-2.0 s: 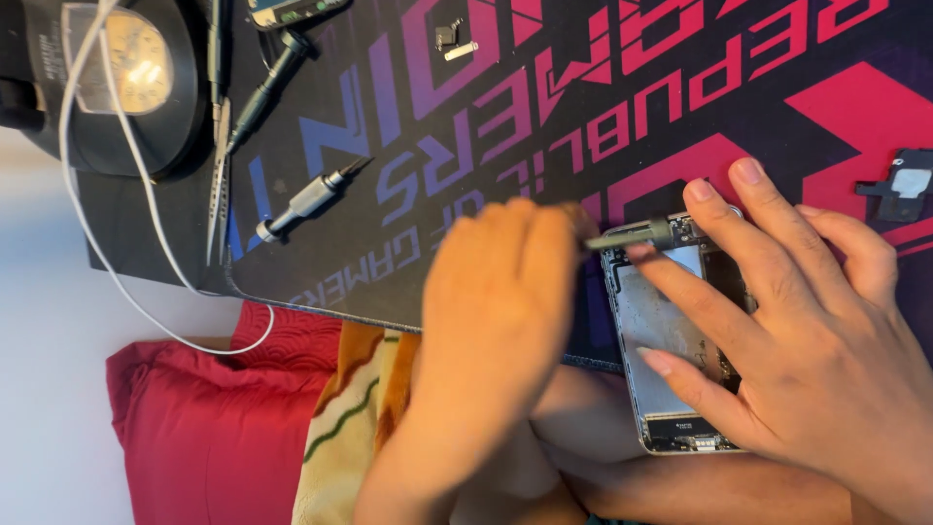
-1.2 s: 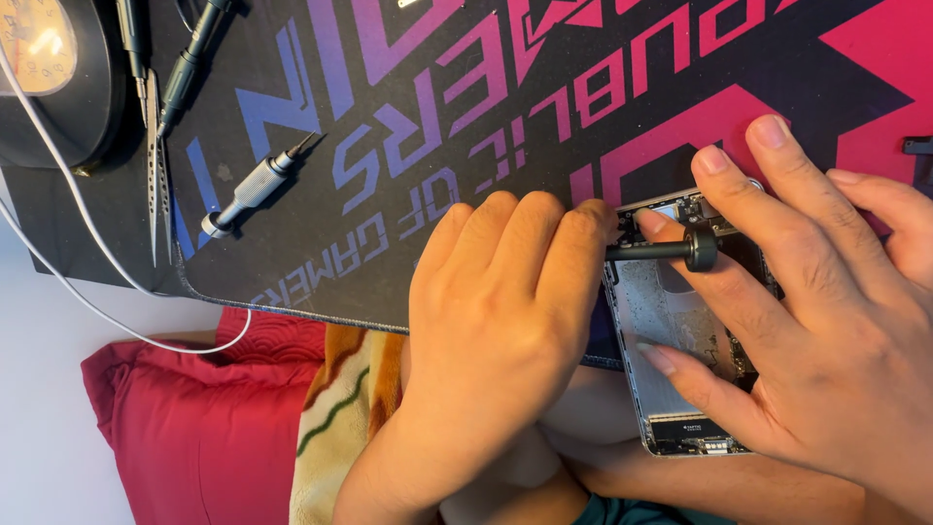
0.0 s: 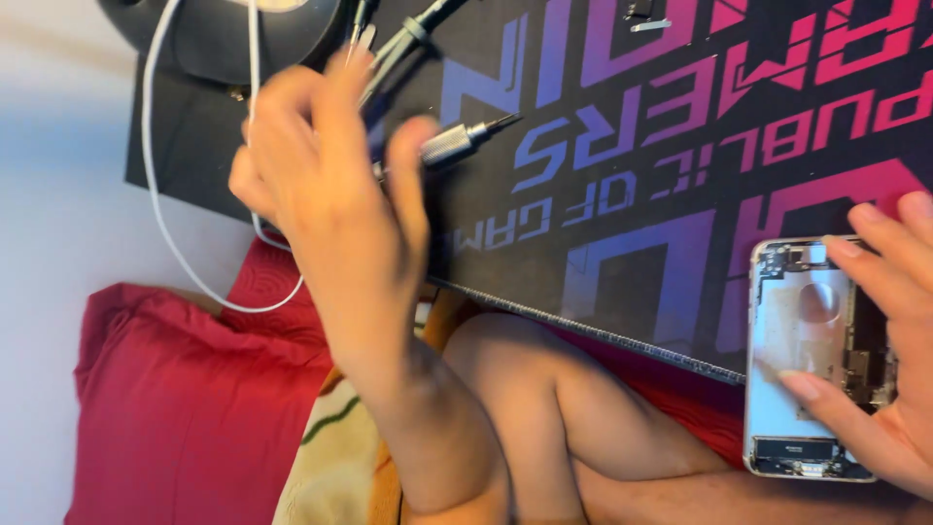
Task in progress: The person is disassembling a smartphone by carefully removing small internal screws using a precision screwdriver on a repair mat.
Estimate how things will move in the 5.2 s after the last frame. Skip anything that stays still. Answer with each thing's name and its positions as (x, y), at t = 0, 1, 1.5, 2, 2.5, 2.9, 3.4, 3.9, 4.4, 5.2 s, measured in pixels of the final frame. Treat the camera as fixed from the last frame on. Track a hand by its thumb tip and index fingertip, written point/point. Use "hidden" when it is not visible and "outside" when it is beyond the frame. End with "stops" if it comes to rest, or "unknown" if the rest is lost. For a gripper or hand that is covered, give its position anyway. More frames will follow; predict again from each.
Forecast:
opened smartphone chassis: (819, 357) (821, 363) (814, 359) (814, 351) (821, 347) (805, 353) (846, 344) (840, 347) (836, 347) (822, 346)
silver precision screwdriver: (445, 144) (414, 130) (426, 172) (615, 158) (660, 114) (659, 108) (807, 325) (827, 335) (822, 334) (679, 306)
left hand: (422, 114)/(364, 55) (425, 141)/(386, 135) (424, 156)/(436, 156) (682, 149)/(670, 116) (697, 104)/(724, 57) (700, 102)/(722, 59) (904, 338)/(884, 317) (932, 347)/(902, 328) (926, 345)/(898, 327) (783, 334)/(746, 275)
right hand: (795, 382)/(844, 237) (804, 392)/(850, 246) (797, 391)/(840, 245) (792, 390)/(846, 238) (810, 374)/(870, 255) (844, 372)/(865, 296) (880, 329)/(881, 310) (899, 335)/(880, 328) (894, 336)/(882, 328) (806, 352)/(827, 302)

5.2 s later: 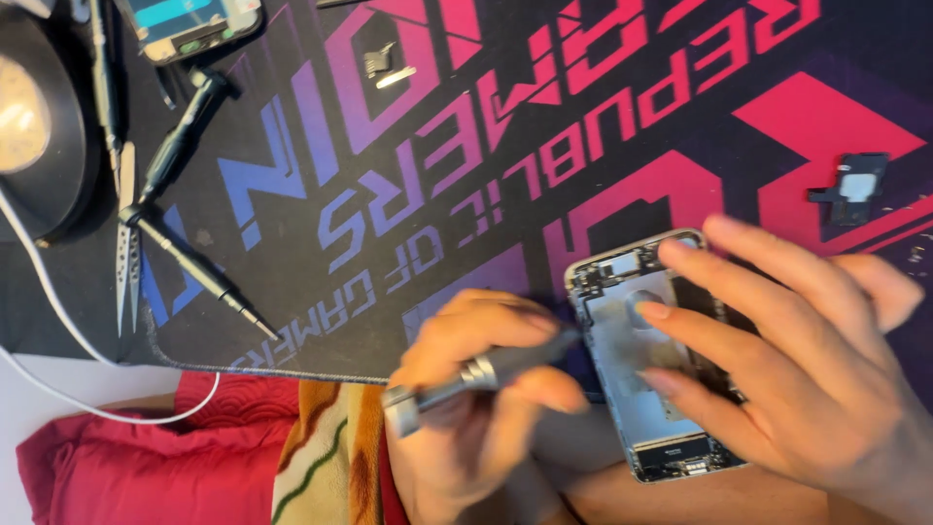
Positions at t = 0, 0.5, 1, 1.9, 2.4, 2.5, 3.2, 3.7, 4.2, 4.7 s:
opened smartphone chassis: (659, 354) (648, 364) (645, 367) (641, 368) (634, 372) (626, 373) (629, 367) (629, 359) (630, 351) (632, 366)
silver precision screwdriver: (488, 370) (501, 338) (509, 337) (539, 358) (552, 312) (562, 310) (533, 339) (591, 349) (598, 386) hidden
left hand: (574, 386)/(534, 330) (560, 318)/(507, 292) (558, 316)/(527, 295) (568, 329)/(559, 306) (593, 272)/(600, 320) (557, 286)/(530, 279) (452, 407)/(498, 360) (530, 445)/(556, 367) (514, 435)/(537, 342) (548, 299)/(513, 275)
right hand: (649, 362)/(654, 308) (635, 392)/(614, 286) (633, 397)/(607, 291) (630, 398)/(606, 302) (607, 402)/(612, 282) (608, 388)/(609, 281) (622, 380)/(599, 278) unknown

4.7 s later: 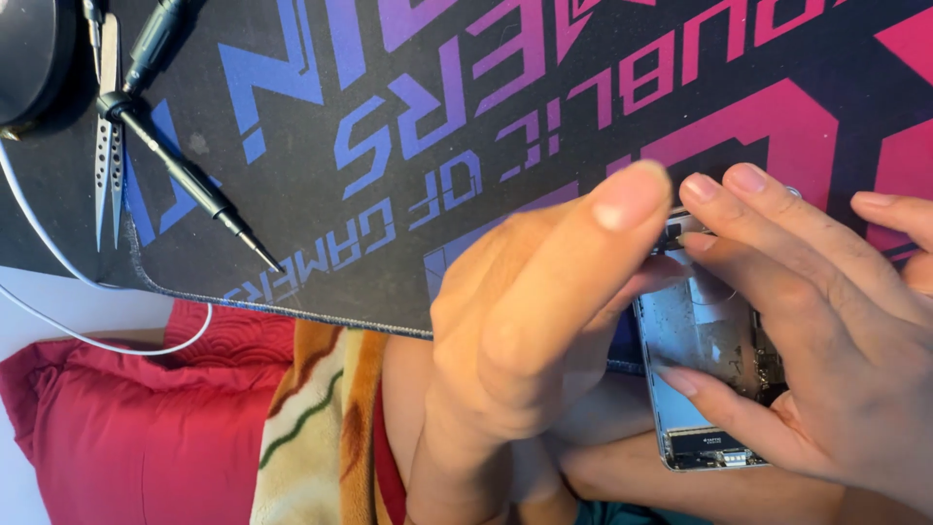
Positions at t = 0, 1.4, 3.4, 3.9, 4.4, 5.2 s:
opened smartphone chassis: (703, 335) (736, 309) hidden (750, 304) (739, 305) (731, 300)
silver precision screwdriver: hidden (491, 30) (263, 163) stops
dark green precision screwdriver: (191, 179) (191, 179) (210, 168) (294, 250) (243, 107) (223, 158)
dark green precision screwdriver: (155, 36) (155, 36) (155, 36) (155, 36) (155, 36) (610, 376)
left hand: (645, 238)/(627, 193) (527, 27)/outside (219, 138)/(158, 168) (217, 273)/(228, 222) (214, 119)/(161, 51) (680, 364)/(447, 338)
right hand: (662, 356)/(703, 234) (746, 313)/(792, 245) unknown

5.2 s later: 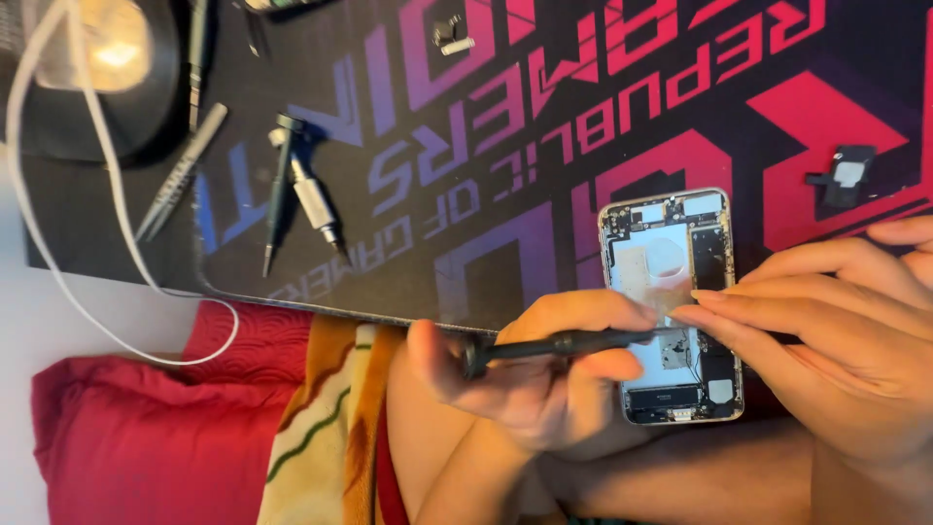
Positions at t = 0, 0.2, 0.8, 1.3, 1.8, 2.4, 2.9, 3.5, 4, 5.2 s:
opened smartphone chassis: (672, 306) (666, 311) (665, 307) (668, 312) (666, 339) (655, 360) (656, 362) (658, 353) (659, 355) (667, 347)
dark green precision screwdriver: (569, 344) (594, 364) (594, 355) (598, 359) (553, 373) (529, 362) (543, 360) (600, 336) (634, 386) (188, 161)
left hand: (625, 344)/(455, 317) (550, 372)/(659, 341) (550, 362)/(655, 331) (548, 372)/(654, 338) (610, 361)/(601, 322) (509, 348)/(574, 331) (511, 352)/(581, 341) (591, 351)/(577, 334) (702, 380)/(644, 324) (216, 186)/(178, 162)
right hand: (686, 293)/(702, 302) (688, 302)/(685, 309) (696, 303)/(685, 307) (708, 304)/(681, 304) (650, 341)/(652, 261) (660, 358)/(632, 293) (661, 357)/(637, 294) (649, 354)/(627, 291) (654, 357)/(627, 292) (671, 341)/(635, 262)

